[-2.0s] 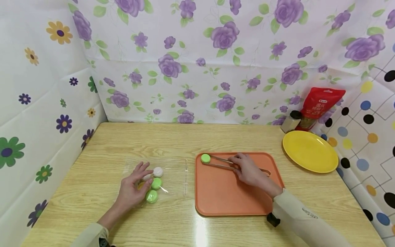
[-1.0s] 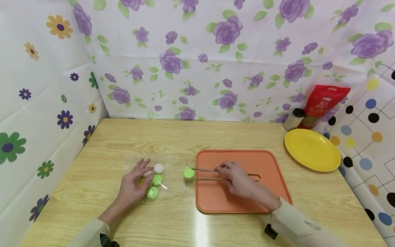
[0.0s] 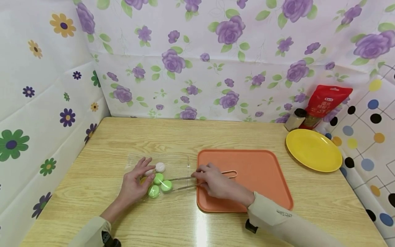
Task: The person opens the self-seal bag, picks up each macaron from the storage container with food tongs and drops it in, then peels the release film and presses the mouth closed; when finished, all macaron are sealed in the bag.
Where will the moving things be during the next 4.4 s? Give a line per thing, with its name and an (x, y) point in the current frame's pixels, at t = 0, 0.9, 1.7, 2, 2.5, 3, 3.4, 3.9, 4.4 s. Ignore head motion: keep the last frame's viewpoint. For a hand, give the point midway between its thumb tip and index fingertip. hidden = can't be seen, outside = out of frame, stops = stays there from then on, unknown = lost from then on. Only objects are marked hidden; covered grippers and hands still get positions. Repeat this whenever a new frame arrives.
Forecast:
metal food tongs: (200, 180) (199, 181) (273, 185) (307, 192) (313, 197) (314, 201) stops
right hand: (194, 179) (193, 180) (261, 179) (296, 184) (303, 187) (301, 191) (302, 194) (302, 193) (247, 196)

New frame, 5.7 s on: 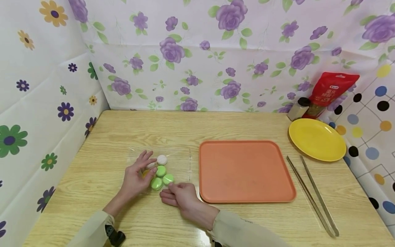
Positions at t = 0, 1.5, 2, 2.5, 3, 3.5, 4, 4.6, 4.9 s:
clear self-seal bag of macarons: (162, 169) (164, 167) (175, 163) (200, 146) (223, 173) (233, 197) (231, 193) (219, 215) (219, 216)
thin release film strip: (190, 165) (186, 159) (195, 154) (208, 146) (224, 136) (231, 166) (224, 164) hidden hidden
left hand: (155, 164) (170, 140) (159, 131) (159, 124) (180, 156) (194, 183) (195, 178) (199, 181) (202, 183)
right hand: (167, 184) (171, 184) (191, 172) (229, 133) (250, 157) (266, 188) (262, 174) (196, 179) (198, 179)

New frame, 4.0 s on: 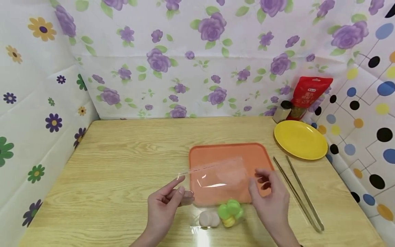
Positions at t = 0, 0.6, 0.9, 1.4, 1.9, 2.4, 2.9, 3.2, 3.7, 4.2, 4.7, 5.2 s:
clear self-seal bag of macarons: (218, 194) (206, 216) (205, 217) (207, 216) (207, 216) (209, 209) (210, 208) (211, 206) (211, 208) stops
thin release film strip: (210, 166) hidden hidden hidden hidden (207, 179) (243, 167) (263, 167) (301, 184) (289, 206) (287, 205) (286, 201)
left hand: (183, 181) (186, 184) (189, 186) (193, 189) (194, 190) (193, 191) (186, 190) (185, 188) (190, 187) stops
right hand: (247, 174) (182, 181) (184, 181) (192, 181) (190, 189) (206, 172) (265, 142) (300, 141) (313, 161) (289, 176) (286, 169) (285, 169)

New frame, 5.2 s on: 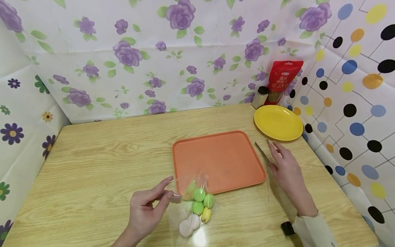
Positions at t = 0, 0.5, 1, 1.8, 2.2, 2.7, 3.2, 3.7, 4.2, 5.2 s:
thin release film strip: (268, 183) (264, 171) stops
left hand: (171, 186) (172, 187) (156, 179) (157, 178) (156, 175) (156, 181) (156, 184) (155, 185) (159, 184) (167, 190)
right hand: (265, 153) (210, 155) (210, 162) (221, 165) (220, 162) (222, 166) (223, 170) (221, 171) (220, 172) (172, 192)

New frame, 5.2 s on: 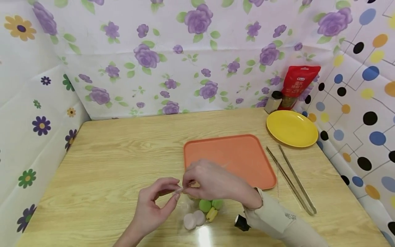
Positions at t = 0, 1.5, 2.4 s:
clear self-seal bag of macarons: (201, 205) (204, 205) (178, 199)
left hand: (178, 187) (166, 195) (136, 188)
right hand: (183, 189) (233, 187) (207, 182)

